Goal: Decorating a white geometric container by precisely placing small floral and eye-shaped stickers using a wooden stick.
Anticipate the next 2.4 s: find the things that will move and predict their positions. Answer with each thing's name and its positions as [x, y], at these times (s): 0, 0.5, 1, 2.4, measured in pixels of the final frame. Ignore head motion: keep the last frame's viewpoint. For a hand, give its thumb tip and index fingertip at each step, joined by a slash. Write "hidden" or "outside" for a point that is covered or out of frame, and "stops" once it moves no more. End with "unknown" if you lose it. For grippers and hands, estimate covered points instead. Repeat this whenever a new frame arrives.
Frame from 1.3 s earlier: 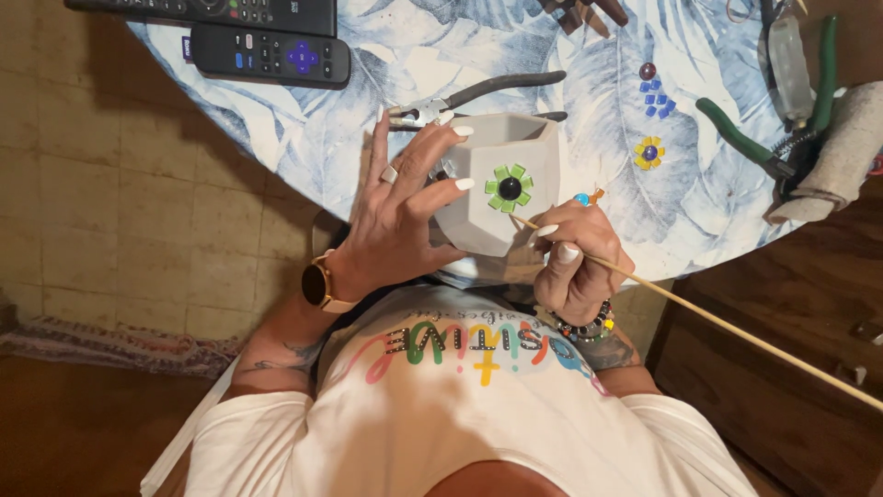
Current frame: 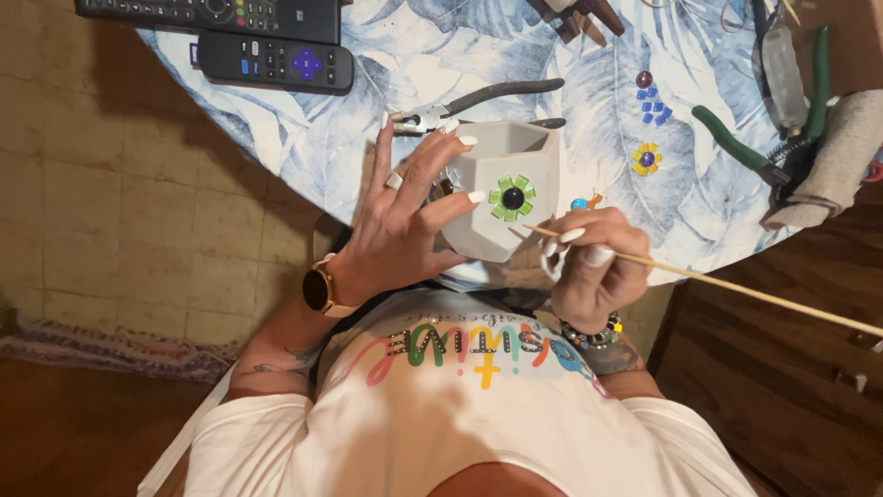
left hand: [500, 261]/[469, 198] [484, 272]/[471, 201] [478, 266]/[472, 197] [482, 263]/[474, 199]
right hand: [598, 250]/[577, 240] [573, 226]/[553, 215] [554, 225]/[531, 211] [566, 218]/[546, 201]

